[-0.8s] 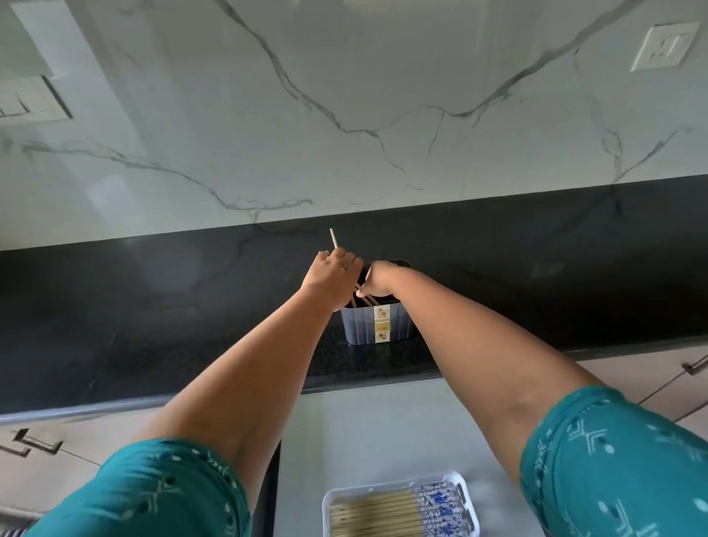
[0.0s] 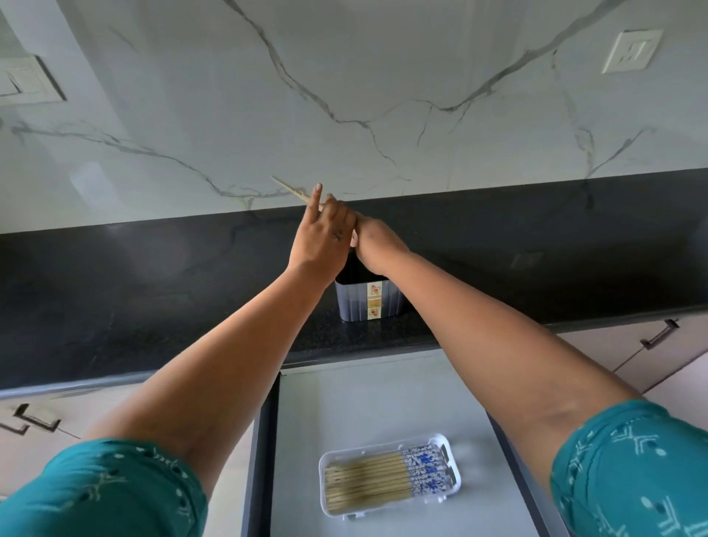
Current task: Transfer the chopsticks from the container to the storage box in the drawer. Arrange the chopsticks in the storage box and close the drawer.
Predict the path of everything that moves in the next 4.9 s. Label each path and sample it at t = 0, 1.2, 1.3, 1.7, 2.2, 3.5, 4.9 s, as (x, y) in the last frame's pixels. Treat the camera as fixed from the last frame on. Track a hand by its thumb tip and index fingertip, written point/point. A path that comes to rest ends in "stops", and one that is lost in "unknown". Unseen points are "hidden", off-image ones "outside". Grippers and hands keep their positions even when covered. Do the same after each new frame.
bunch of wooden chopsticks with blue patterned ends: (327, 210) (402, 458) (406, 457) (391, 462) hidden hidden hidden
left hand: (347, 238)/(342, 215) (393, 465)/(396, 449) (393, 467)/(397, 451) (392, 470)/(387, 453) (318, 463)/(318, 472) (316, 453)/(326, 465) (315, 466)/(327, 494)
right hand: (355, 237)/(346, 229) (431, 468)/(437, 451) (432, 469)/(437, 448) (434, 450)/(420, 436) (463, 437)/(452, 435) (448, 414)/(438, 442) (445, 434)/(453, 458)

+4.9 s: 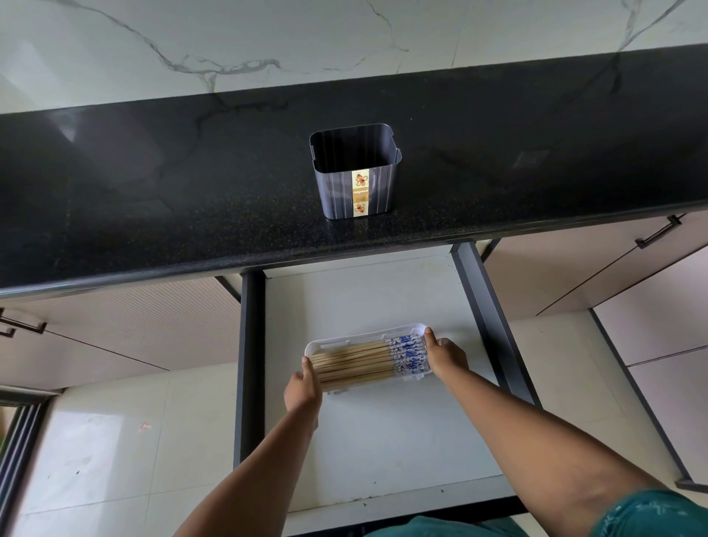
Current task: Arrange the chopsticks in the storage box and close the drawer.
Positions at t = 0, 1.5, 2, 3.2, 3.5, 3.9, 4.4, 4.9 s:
white plastic storage box: (368, 359) (372, 372) (385, 420) (373, 365) (375, 365) (378, 385) (399, 476) (399, 476)
kitchen drawer with black handle: (382, 387) (382, 387) (391, 431) (381, 396) (381, 396) (381, 396) (397, 442) (394, 425)
left hand: (302, 358)/(316, 380) (340, 402)/(310, 380) (395, 515)/(363, 468) (312, 386)/(304, 367) (312, 388)/(321, 371) (329, 405)/(303, 374) outside/(357, 529) outside/(342, 522)
right hand: (429, 328)/(435, 348) (412, 383)/(419, 375) (461, 490)/(471, 470) (428, 356)/(431, 353) (435, 362)/(435, 364) (435, 373)/(445, 375) outside/(451, 500) outside/(453, 494)

